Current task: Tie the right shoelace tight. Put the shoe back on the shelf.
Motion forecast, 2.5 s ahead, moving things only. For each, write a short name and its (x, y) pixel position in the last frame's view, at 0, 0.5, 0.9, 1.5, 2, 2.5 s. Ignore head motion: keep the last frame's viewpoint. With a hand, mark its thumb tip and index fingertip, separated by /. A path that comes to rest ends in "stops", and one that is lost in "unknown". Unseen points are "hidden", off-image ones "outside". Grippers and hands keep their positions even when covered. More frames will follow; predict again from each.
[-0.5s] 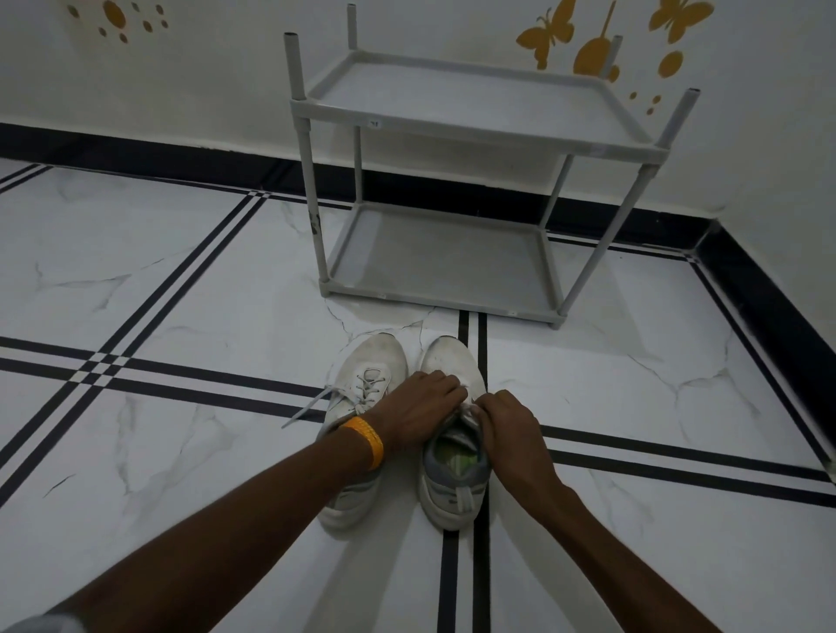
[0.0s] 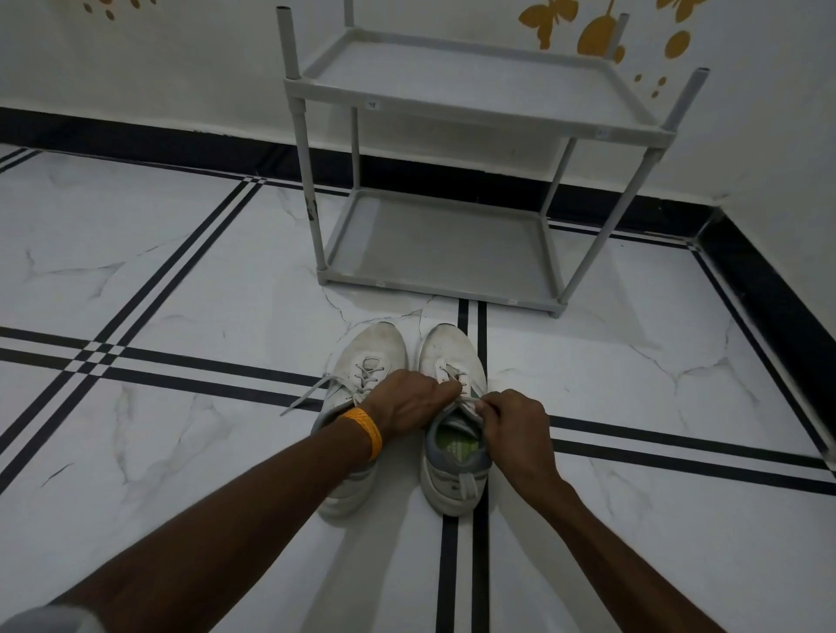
white sneaker: (359, 412) (360, 415) (369, 405) (406, 319) outside outside
white sneaker: (453, 418) (454, 417) (443, 414) (497, 319) outside outside
left hand: (448, 398)/(450, 382) (380, 408)/(369, 366) (352, 391)/(339, 384) (383, 317)/(369, 305) outside outside
right hand: (483, 400)/(481, 404) (466, 424)/(480, 415) (462, 420)/(470, 415) (532, 337)/(532, 333) outside outside

